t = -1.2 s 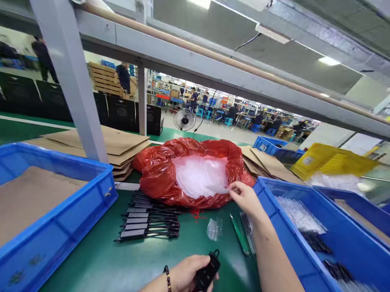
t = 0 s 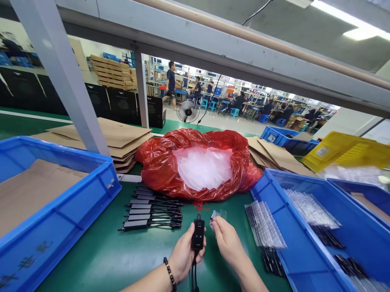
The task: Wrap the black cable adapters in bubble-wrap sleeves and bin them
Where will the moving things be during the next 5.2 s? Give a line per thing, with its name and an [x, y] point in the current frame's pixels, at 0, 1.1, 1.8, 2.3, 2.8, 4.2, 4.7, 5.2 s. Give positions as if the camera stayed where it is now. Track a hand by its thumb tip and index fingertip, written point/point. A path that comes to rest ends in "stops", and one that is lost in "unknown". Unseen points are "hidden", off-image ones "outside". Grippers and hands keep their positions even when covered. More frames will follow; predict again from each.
black cable adapter: [198, 234] [199, 235] [200, 229] [205, 222] [205, 224] hidden hidden [209, 229]
bubble-wrap sleeve: hidden hidden hidden hidden hidden [220, 208] [235, 212] [221, 213]
left hand: [194, 221]/[205, 231] [197, 224]/[204, 232] [204, 248]/[205, 232] [209, 237]/[206, 235] [208, 236]/[208, 235] unknown
right hand: [214, 221]/[211, 229] [206, 221]/[211, 235] [219, 214]/[223, 217] [231, 200]/[230, 196] [228, 183]/[225, 180] [217, 220]/[215, 225] [239, 209]/[233, 213] [224, 221]/[220, 227]

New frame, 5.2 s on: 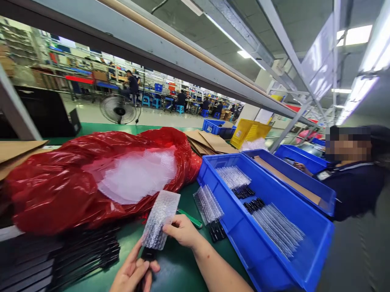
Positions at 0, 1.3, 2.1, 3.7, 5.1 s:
black cable adapter: [152, 243] [150, 266] [150, 268] hidden hidden
bubble-wrap sleeve: [161, 220] [160, 234] [151, 265] [206, 197] hidden
stack of bubble-wrapped adapters: [210, 209] [210, 209] [210, 209] [202, 210] [202, 213]
left hand: [150, 256]/[144, 236] [151, 267]/[160, 247] [157, 270]/[160, 260] [153, 253]/[155, 254] [155, 257]/[157, 255]
right hand: [163, 228]/[164, 234] [160, 244]/[172, 249] [154, 236]/[164, 247] [199, 204]/[201, 202] [195, 209]/[208, 186]

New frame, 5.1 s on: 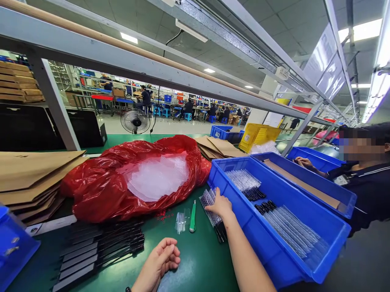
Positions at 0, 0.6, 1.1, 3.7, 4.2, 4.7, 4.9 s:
stack of bubble-wrapped adapters: [213, 212] [190, 256] [190, 264] [244, 183] stops
left hand: [175, 243]/[177, 244] [181, 278]/[182, 239] [177, 281]/[182, 237] unknown
right hand: [207, 209]/[218, 187] [202, 280]/[189, 227] [200, 288]/[186, 236] [258, 194]/[266, 181] [258, 195]/[266, 182] [255, 174]/[258, 169] [226, 181]/[225, 179]

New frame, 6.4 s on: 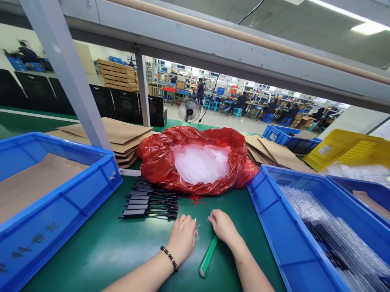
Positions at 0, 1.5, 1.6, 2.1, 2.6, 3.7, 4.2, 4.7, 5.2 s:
clear plastic film scraps: [196, 230] [218, 208] [219, 208] [218, 206] hidden [177, 171] hidden hidden hidden
red plastic bag of bubble-wrap sleeves: [196, 161] [196, 161] [196, 161] [200, 155] [189, 151] hidden hidden [188, 150] [190, 151]
left hand: [193, 230]/[196, 231] [186, 198]/[182, 187] [185, 190]/[181, 179] [184, 166]/[188, 159] [181, 176]/[178, 175] unknown
right hand: [213, 218]/[211, 221] [217, 211]/[215, 217] [219, 210]/[216, 215] [220, 208]/[217, 214] [189, 184]/[187, 180] [177, 171]/[176, 172] [175, 177]/[175, 174] [170, 174]/[172, 170] [173, 182]/[170, 178]

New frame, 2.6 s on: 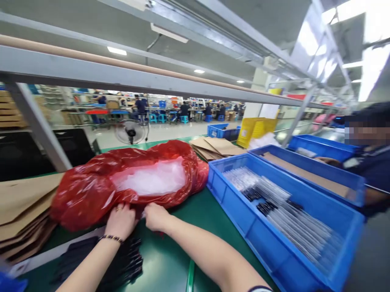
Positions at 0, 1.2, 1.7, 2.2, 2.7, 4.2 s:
red plastic bag of bubble-wrap sleeves: [137, 182] hidden hidden [135, 182] [137, 183] [148, 186]
right hand: [149, 219]/[146, 216] [130, 213]/[130, 214] [130, 221]/[129, 217] [121, 221]/[124, 213] [127, 230]/[121, 227] [201, 233]/[195, 235]

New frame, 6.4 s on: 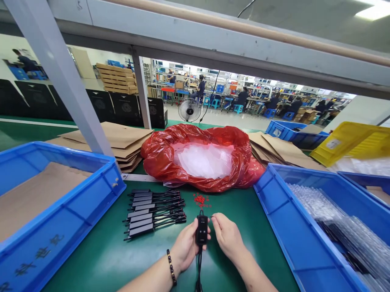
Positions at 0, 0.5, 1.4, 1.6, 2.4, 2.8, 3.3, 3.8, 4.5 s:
black cable adapter: [202, 230] [203, 231] [203, 231] [204, 232] [202, 233] [201, 228] [205, 221] [205, 219] [210, 226]
green utility knife: hidden hidden hidden hidden hidden [227, 203] [263, 220] stops
left hand: [200, 218]/[207, 222] [201, 221]/[207, 223] [202, 221]/[208, 224] [202, 222]/[208, 225] [201, 221]/[207, 226] [204, 227]/[206, 223] [211, 233]/[209, 229] [209, 232]/[208, 229] [214, 242]/[216, 237]
right hand: [215, 219]/[211, 226] [213, 220]/[212, 229] [212, 219]/[213, 231] [211, 218]/[214, 231] [208, 227]/[209, 234] [225, 205]/[227, 206] [236, 189]/[234, 188] [223, 170]/[220, 171] [233, 207]/[230, 210]

